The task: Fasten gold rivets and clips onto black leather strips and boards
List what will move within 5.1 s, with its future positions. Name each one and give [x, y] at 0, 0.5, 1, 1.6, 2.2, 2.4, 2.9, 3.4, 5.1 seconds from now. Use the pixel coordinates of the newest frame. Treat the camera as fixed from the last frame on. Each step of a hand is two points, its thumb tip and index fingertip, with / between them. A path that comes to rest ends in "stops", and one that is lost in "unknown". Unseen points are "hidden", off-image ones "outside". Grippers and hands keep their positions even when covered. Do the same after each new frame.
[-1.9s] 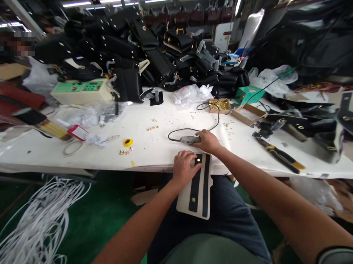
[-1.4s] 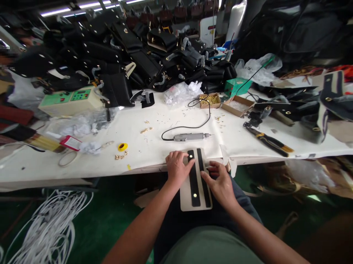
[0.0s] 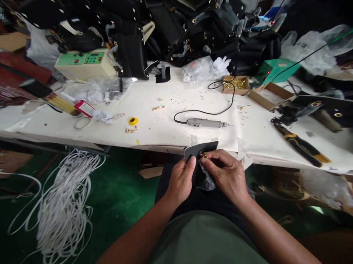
black leather panel with handle and gold fittings: [201, 163] [202, 163] [200, 178] [205, 176] [210, 162] [197, 150] [195, 156] [199, 159] hidden
left hand: [194, 158]/[200, 155] [195, 159]/[203, 157] [200, 162]/[200, 174] [201, 154]/[209, 157] [206, 165]/[209, 162] [200, 161]/[202, 161] [197, 159]/[200, 162] [200, 161]/[198, 173] [191, 143]/[192, 148]
right hand: [203, 159]/[204, 159] [205, 161]/[204, 161] [209, 167]/[205, 169] [217, 148]/[219, 142] [222, 148]/[221, 150] [215, 169]/[217, 162] [207, 177]/[205, 174] [209, 181]/[202, 180] [284, 115]/[274, 119]

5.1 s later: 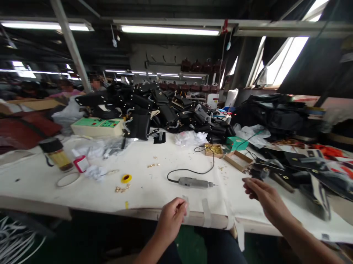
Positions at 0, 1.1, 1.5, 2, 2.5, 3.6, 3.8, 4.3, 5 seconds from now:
black leather panel with handle and striped beige back: [153, 134] [152, 133] [147, 191] outside outside [113, 262] [111, 263] [111, 263] [139, 235]
gold handle clip: hidden hidden hidden hidden hidden [134, 186] [134, 185] [129, 195] [144, 226]
left hand: [188, 204]/[188, 211] [168, 190]/[168, 197] [120, 209]/[128, 203] outside/[104, 256] outside/[105, 254] [100, 255]/[109, 243] [100, 255]/[109, 243] [100, 255]/[108, 246] [143, 238]/[140, 233]
right hand: [247, 179]/[244, 181] [154, 132]/[155, 132] [160, 208]/[150, 208] outside [128, 194]/[129, 194] [132, 188]/[133, 188] [132, 186]/[134, 189] [125, 197]/[129, 198] [145, 230]/[145, 230]

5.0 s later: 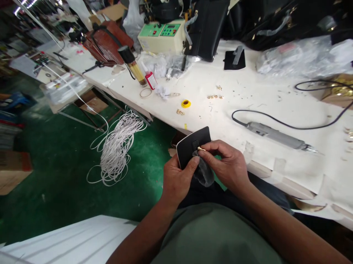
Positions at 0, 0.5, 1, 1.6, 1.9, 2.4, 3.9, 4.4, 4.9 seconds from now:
black leather panel with handle and striped beige back: [195, 152] [211, 157] [214, 159] [212, 157] [212, 158] [226, 164] [262, 188] [260, 187] [259, 185]
gold handle clip: [201, 149] [219, 154] [220, 158] [216, 156] [216, 157] hidden hidden hidden hidden
left hand: [199, 158]/[195, 151] [215, 166]/[211, 160] [215, 170]/[214, 161] [213, 169]/[210, 156] [212, 171]/[209, 155] [230, 183]/[226, 154] [270, 161]/[265, 151] [264, 159]/[261, 150] [264, 158]/[268, 138]
right hand: [201, 152]/[201, 152] [221, 158]/[220, 162] [222, 162]/[216, 162] [218, 158]/[218, 161] [215, 167]/[213, 161] [226, 164]/[224, 159] [278, 160]/[280, 166] [270, 157]/[275, 163] [270, 157]/[273, 162]

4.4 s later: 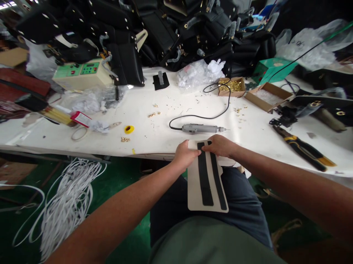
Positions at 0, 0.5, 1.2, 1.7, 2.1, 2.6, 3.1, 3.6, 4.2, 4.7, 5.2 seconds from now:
grey electric screwdriver: [201, 128] [201, 128] [201, 128] [201, 128] [201, 128] [201, 128] [201, 128] [201, 128] [201, 128] [199, 121] [216, 120]
left hand: [201, 152]/[198, 146] [200, 152]/[196, 136] [199, 150]/[201, 147] stops
right hand: [204, 149]/[208, 152] [204, 149]/[208, 151] [217, 139]/[218, 138] [241, 128]/[240, 128] [242, 126]/[244, 127] [222, 137]/[223, 140] [203, 149]/[203, 151] [202, 148]/[205, 150] [203, 142]/[206, 146] [202, 126]/[202, 121] [195, 128]/[205, 135]

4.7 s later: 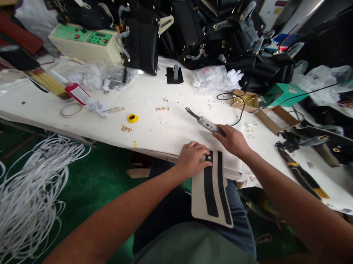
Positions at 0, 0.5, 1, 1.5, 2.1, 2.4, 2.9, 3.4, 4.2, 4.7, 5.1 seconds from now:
grey electric screwdriver: [213, 128] [248, 134] [244, 137] [241, 137] [237, 137] [237, 137] [233, 126] [214, 137] stops
black leather panel with handle and striped beige back: [211, 188] [211, 189] [212, 190] [212, 191] [213, 190] [212, 190] [213, 186] [216, 186] [199, 198] [163, 193] [156, 192]
gold handle clip: hidden hidden hidden hidden hidden hidden hidden hidden hidden [111, 136] [124, 132]
left hand: [211, 164]/[209, 155] [211, 164]/[209, 156] [211, 164]/[210, 155] [211, 164]/[209, 156] [211, 164]/[208, 156] [212, 164]/[208, 157] [211, 165]/[209, 156] [211, 164]/[208, 156] [186, 189]/[177, 166] [161, 199]/[159, 199] [151, 196]/[153, 192]
right hand: [216, 133]/[215, 128] [219, 137]/[226, 146] [217, 138]/[223, 146] unknown

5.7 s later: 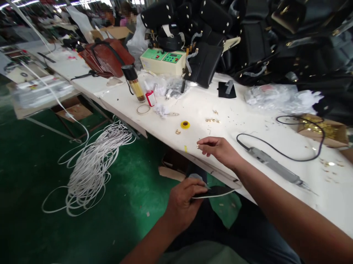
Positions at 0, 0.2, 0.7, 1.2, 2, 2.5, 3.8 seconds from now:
black leather panel with handle and striped beige back: [212, 192] [223, 196] outside outside outside outside outside
gold handle clip: [199, 144] [228, 176] outside outside outside outside outside
left hand: [205, 195]/[209, 193] [214, 198]/[221, 196] [271, 247]/[285, 251] outside outside outside [284, 259]/outside
right hand: [198, 147]/[197, 146] [228, 177]/[222, 172] [309, 258]/[288, 241] outside outside outside outside

